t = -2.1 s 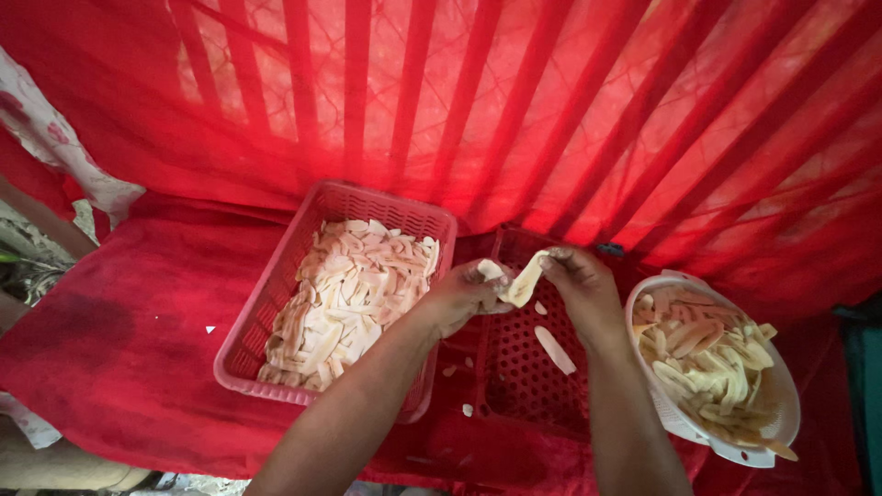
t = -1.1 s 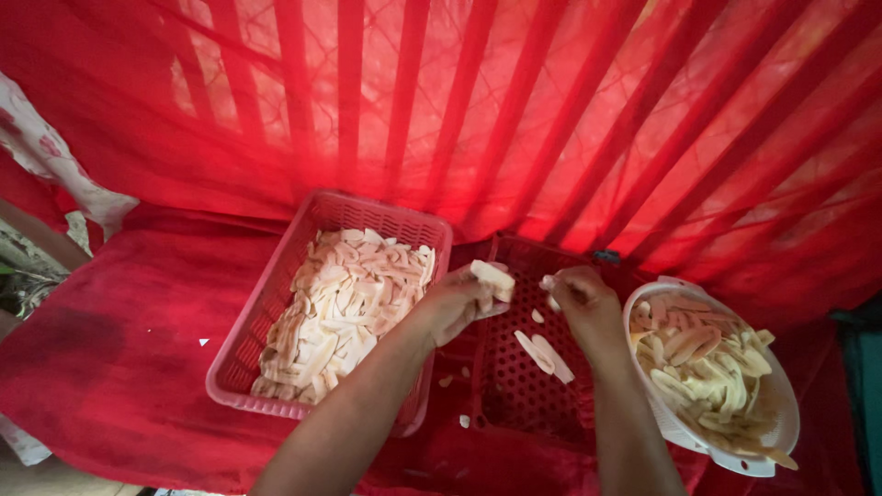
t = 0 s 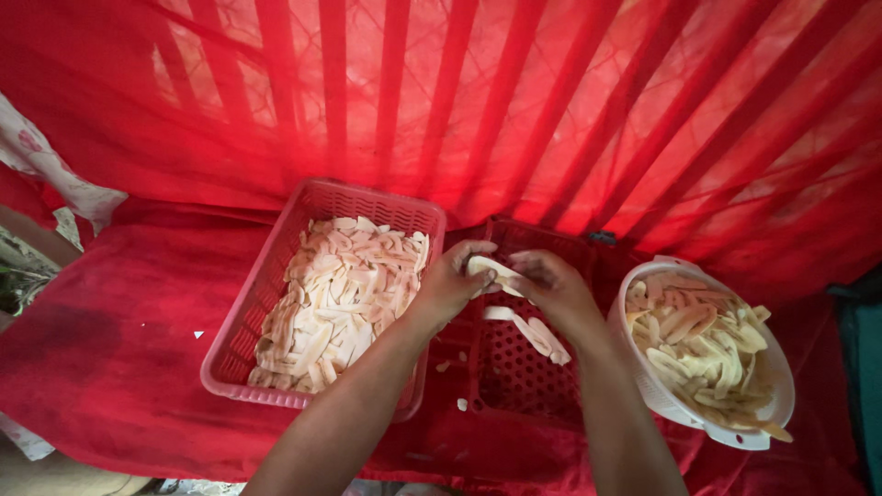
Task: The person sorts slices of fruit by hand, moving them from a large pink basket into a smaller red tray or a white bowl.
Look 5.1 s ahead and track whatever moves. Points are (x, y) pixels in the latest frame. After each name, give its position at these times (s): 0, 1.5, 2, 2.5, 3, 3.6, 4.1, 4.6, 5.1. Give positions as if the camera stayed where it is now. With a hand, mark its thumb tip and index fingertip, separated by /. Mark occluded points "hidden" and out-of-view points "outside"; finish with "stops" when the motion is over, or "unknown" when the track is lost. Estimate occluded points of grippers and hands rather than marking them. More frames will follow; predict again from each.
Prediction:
small stack of banana slices: (496, 273) (493, 281) (529, 308) hidden hidden hidden hidden hidden hidden
long banana slice: hidden hidden hidden hidden (531, 329) (527, 266) (537, 359) stops
small clump of banana slices: hidden hidden hidden hidden hidden hidden (411, 239) (474, 263) (507, 268)
left hand: (492, 273)/(496, 250) (490, 280)/(483, 227) (524, 306)/(517, 253) (403, 265)/(412, 255) (399, 225)/(395, 232) (425, 236)/(433, 224) (416, 243)/(413, 243) (465, 265)/(471, 253) (494, 273)/(503, 260)
right hand: (513, 282)/(513, 264) (549, 301)/(557, 281) (533, 306)/(527, 296) (561, 308)/(551, 310) (525, 306)/(520, 304) (554, 255)/(549, 245) (519, 275)/(513, 267) (488, 250)/(485, 238) (517, 254)/(515, 245)

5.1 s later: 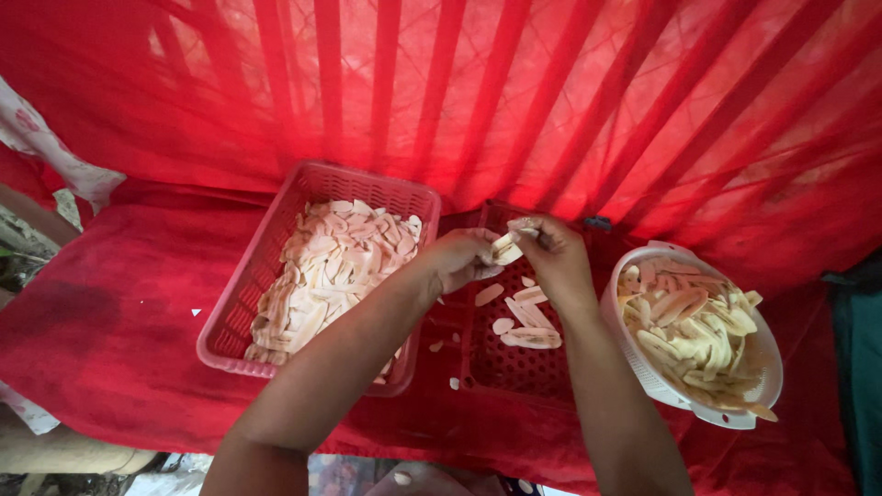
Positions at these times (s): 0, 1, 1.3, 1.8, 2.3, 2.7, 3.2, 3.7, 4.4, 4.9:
handful of banana slices: hidden hidden hidden hidden hidden hidden (413, 265) (389, 227) (416, 215) (441, 218)
left hand: (494, 254)/(503, 242) (502, 247)/(497, 199) (488, 241)/(487, 190) (389, 253)/(382, 242) (407, 275)/(407, 263) (404, 269)/(424, 250) (411, 277)/(430, 259) (389, 223)/(395, 209) (411, 204)/(416, 192) (426, 211)/(435, 196)
right hand: (516, 233)/(515, 225) (531, 226)/(525, 220) (529, 236)/(524, 227) (544, 271)/(539, 268) (531, 275)/(526, 274) (531, 276)/(525, 273) (509, 275)/(501, 274) (475, 249)/(468, 239) (445, 242)/(446, 218) (556, 242)/(553, 216)

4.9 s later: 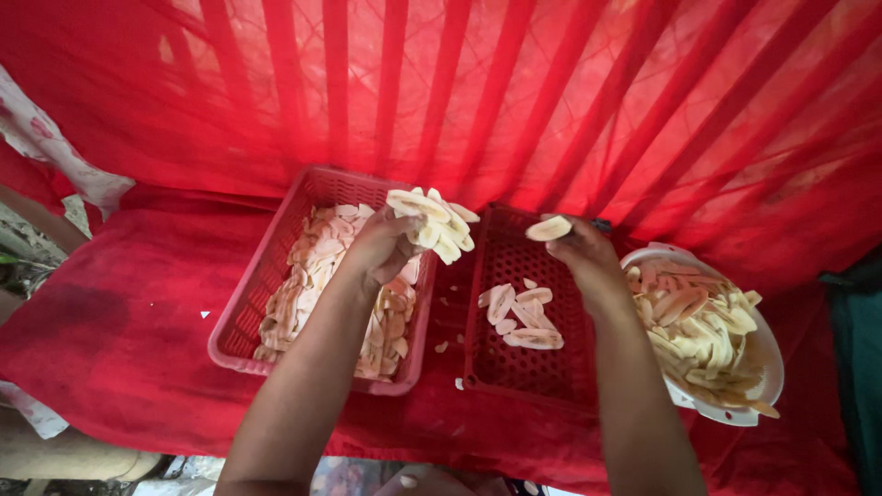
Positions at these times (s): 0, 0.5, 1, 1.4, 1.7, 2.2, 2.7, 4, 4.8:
handful of banana slices: (436, 223) (445, 239) (444, 245) (445, 236) (437, 231) (440, 234) (451, 240) (452, 231) (437, 231)
oval banana slice: (549, 229) (523, 275) (523, 275) (523, 275) (523, 275) (523, 275) (523, 275) hidden hidden
thin banana slice: hidden hidden hidden (544, 238) (549, 275) (549, 275) (549, 275) hidden hidden
left hand: (420, 216)/(428, 201) (434, 234)/(440, 216) (439, 244)/(444, 223) (432, 240)/(440, 211) (437, 240)/(437, 203) (443, 247)/(444, 203) (437, 241)/(443, 208) (422, 217)/(440, 204) (424, 222)/(439, 203)
right hand: (550, 244)/(546, 219) (517, 230)/(514, 217) (468, 228)/(461, 216) (546, 201)/(542, 199) (453, 261)/(453, 230) (462, 252)/(453, 228) (542, 215)/(541, 210) (500, 240)/(501, 227) (441, 238)/(446, 227)

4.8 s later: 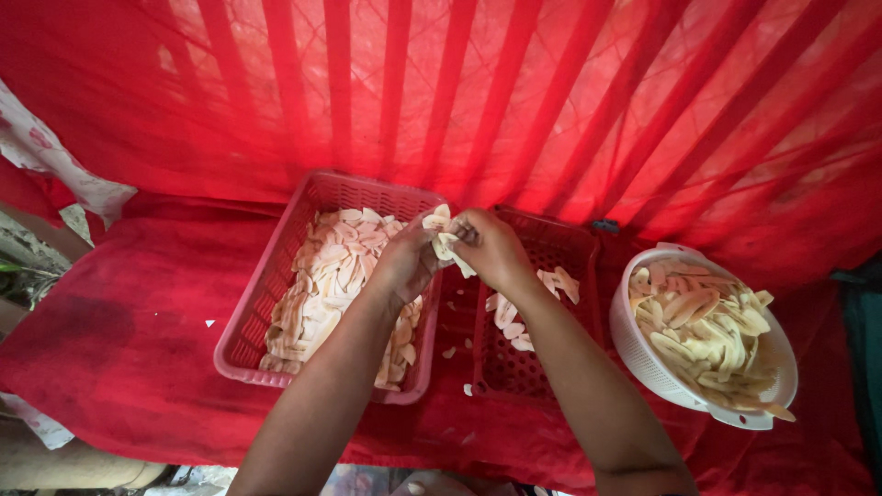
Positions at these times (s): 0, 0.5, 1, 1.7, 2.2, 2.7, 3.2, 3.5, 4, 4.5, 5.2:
handful of banana slices: (445, 237) (447, 234) (452, 242) (458, 248) (458, 250) (463, 255) (463, 252) (464, 253) (464, 258) (461, 252) (462, 246)
left hand: (432, 227)/(446, 208) (435, 231)/(436, 208) (452, 245)/(452, 220) (457, 253)/(457, 219) (459, 255)/(461, 225) (452, 247)/(462, 227) (454, 247)/(461, 231) (454, 243)/(462, 231) (466, 268)/(472, 233) (465, 256)/(464, 224) (470, 258)/(474, 222)
right hand: (449, 244)/(454, 233) (536, 220)/(538, 197) (483, 259)/(477, 245) (478, 258)/(468, 236) (479, 253)/(471, 240) (481, 248)/(479, 242) (487, 240)/(482, 227) (537, 226)/(535, 215) (499, 240)/(489, 227) (515, 240)/(513, 226) (569, 266)/(572, 246)

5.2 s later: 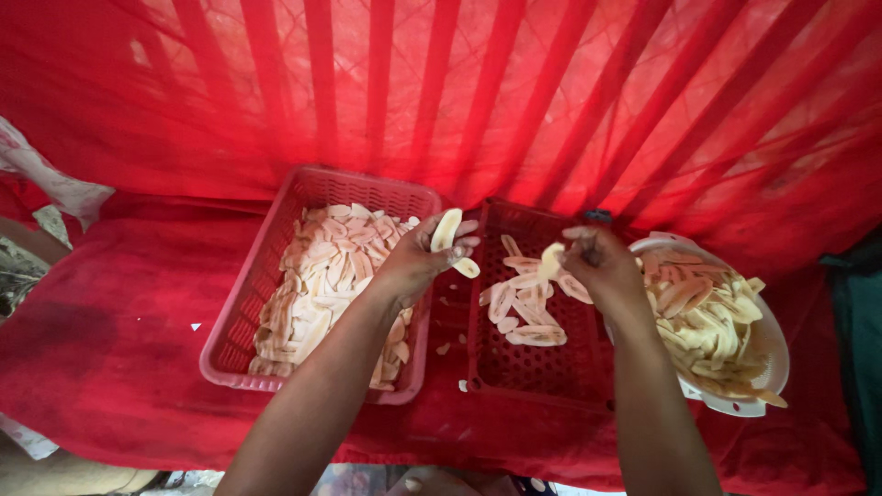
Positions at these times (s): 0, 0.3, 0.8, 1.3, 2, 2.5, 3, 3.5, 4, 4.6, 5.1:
handful of banana slices: (451, 240) (460, 243) (483, 264) hidden hidden hidden hidden hidden hidden hidden hidden
large handful of banana slices: hidden hidden hidden hidden hidden hidden (344, 227) (342, 217) (383, 252) (391, 243) (395, 239)
left hand: (459, 251)/(462, 214) (470, 256)/(473, 221) (473, 256)/(492, 241) (400, 212)/(398, 181) (357, 278)/(339, 243) (342, 256)/(332, 236) (341, 248)/(327, 235) (333, 214)/(342, 206) (371, 251)/(375, 223) (381, 236)/(391, 222) (385, 234)/(395, 223)
right hand: (559, 256)/(561, 236) (487, 280)/(487, 266) (516, 289)/(515, 278) (560, 299)/(559, 285) (550, 320)/(549, 307) (549, 322)/(547, 308) (552, 324)/(550, 312) (507, 291)/(502, 279) (416, 215)/(407, 210) (524, 182)/(517, 186) (440, 210)/(434, 201)

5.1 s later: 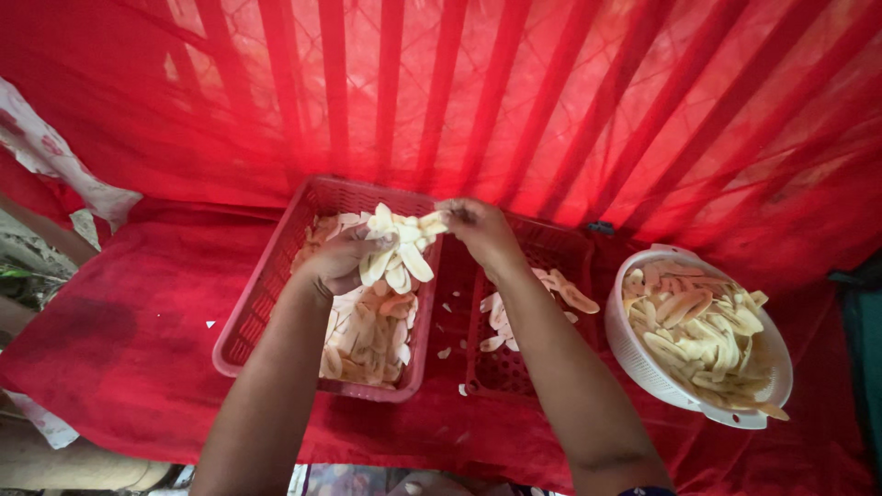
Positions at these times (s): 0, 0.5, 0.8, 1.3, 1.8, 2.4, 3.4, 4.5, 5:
large handful of banana slices: (398, 245) (380, 238) (384, 238) (390, 237) (385, 233) (388, 239) (417, 237) stops
left hand: (388, 240)/(399, 230) (371, 228)/(380, 225) (368, 223)/(381, 223) (380, 233)/(390, 219) (375, 227)/(384, 221) (388, 234)/(398, 224) (423, 238)/(419, 224) (406, 228)/(421, 212) (400, 219)/(423, 218)
right hand: (442, 218)/(437, 209) (469, 198)/(463, 194) (479, 218)/(480, 214) (442, 243)/(435, 236) (432, 241)/(425, 220) (432, 235)/(426, 223) (501, 229)/(500, 218) (567, 297)/(565, 288) (438, 271)/(422, 247)

